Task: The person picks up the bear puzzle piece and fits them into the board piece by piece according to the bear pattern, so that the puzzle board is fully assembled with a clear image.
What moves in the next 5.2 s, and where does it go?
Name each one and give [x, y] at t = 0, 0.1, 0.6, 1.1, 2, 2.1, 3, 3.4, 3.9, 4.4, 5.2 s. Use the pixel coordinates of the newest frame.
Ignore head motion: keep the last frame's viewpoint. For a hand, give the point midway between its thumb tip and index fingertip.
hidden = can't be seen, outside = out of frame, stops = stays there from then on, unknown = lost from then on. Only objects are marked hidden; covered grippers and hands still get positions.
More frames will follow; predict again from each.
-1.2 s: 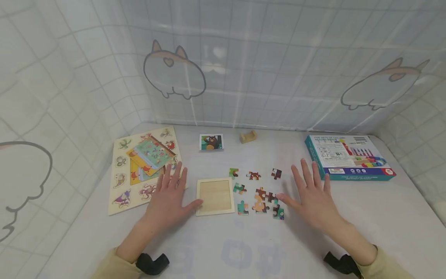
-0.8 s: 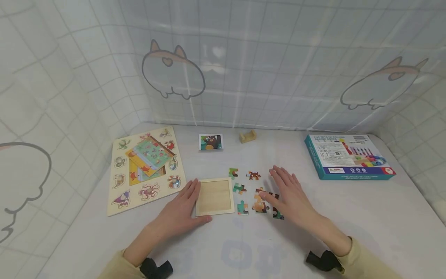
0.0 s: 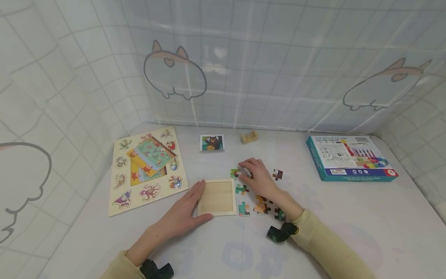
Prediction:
light green corner puzzle piece: [235, 173] [235, 173] [236, 173] [237, 172] [228, 173] [225, 174] [210, 186] stops
right hand: [233, 173] [232, 174] [235, 175] [235, 175] [225, 175] [223, 176] [208, 186] stops

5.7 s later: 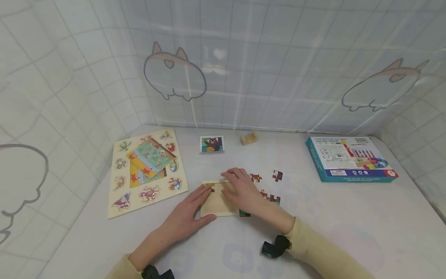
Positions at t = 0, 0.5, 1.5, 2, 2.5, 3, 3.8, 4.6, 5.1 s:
brown bear-face puzzle piece: [256, 177] [256, 177] [255, 179] [255, 179] [255, 179] [255, 179] [255, 179] [243, 178] [227, 181]
right hand: [216, 184] [250, 178] [251, 181] [252, 181] [252, 181] [252, 180] [252, 180] [240, 181] [224, 183]

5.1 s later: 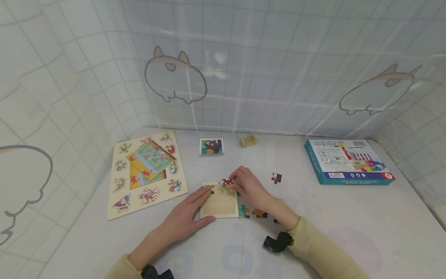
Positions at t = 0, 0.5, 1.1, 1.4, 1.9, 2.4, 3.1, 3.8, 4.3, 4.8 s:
brown bear-face puzzle piece: [226, 182] [220, 186] stops
right hand: [224, 185] [217, 187] stops

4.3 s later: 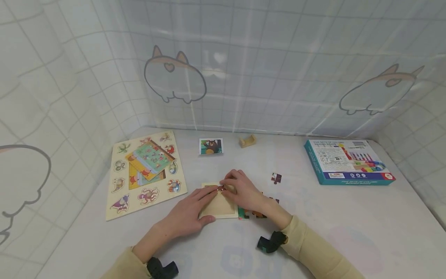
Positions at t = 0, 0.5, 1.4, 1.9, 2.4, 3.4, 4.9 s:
right hand: [214, 190] [214, 190] [229, 183] [259, 179] [271, 178] [272, 180] [273, 181]

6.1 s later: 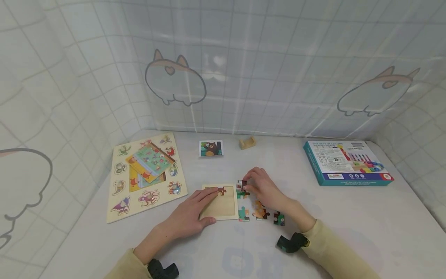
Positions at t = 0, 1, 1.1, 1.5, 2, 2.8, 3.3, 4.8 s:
dark brown and white corner puzzle piece: [242, 185] [230, 190] stops
right hand: [238, 186] [224, 191] [224, 191] [224, 191] [223, 192] [224, 193] [224, 193] [238, 196]

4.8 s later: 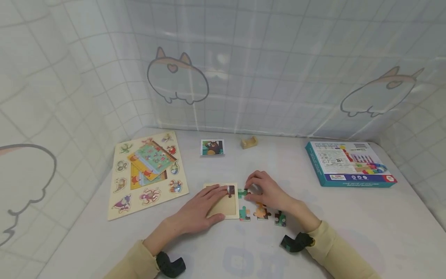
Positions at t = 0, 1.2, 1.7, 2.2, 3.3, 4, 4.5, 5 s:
teal and green edge puzzle piece: [244, 193] [245, 189] [242, 185] [220, 187] [216, 195] stops
left hand: [220, 205] [204, 204] [208, 201] [208, 200] [209, 202] [209, 204] [208, 204] [211, 208]
right hand: [239, 196] [242, 191] [239, 187] [218, 190] [212, 197] [211, 200] [215, 197] [219, 190]

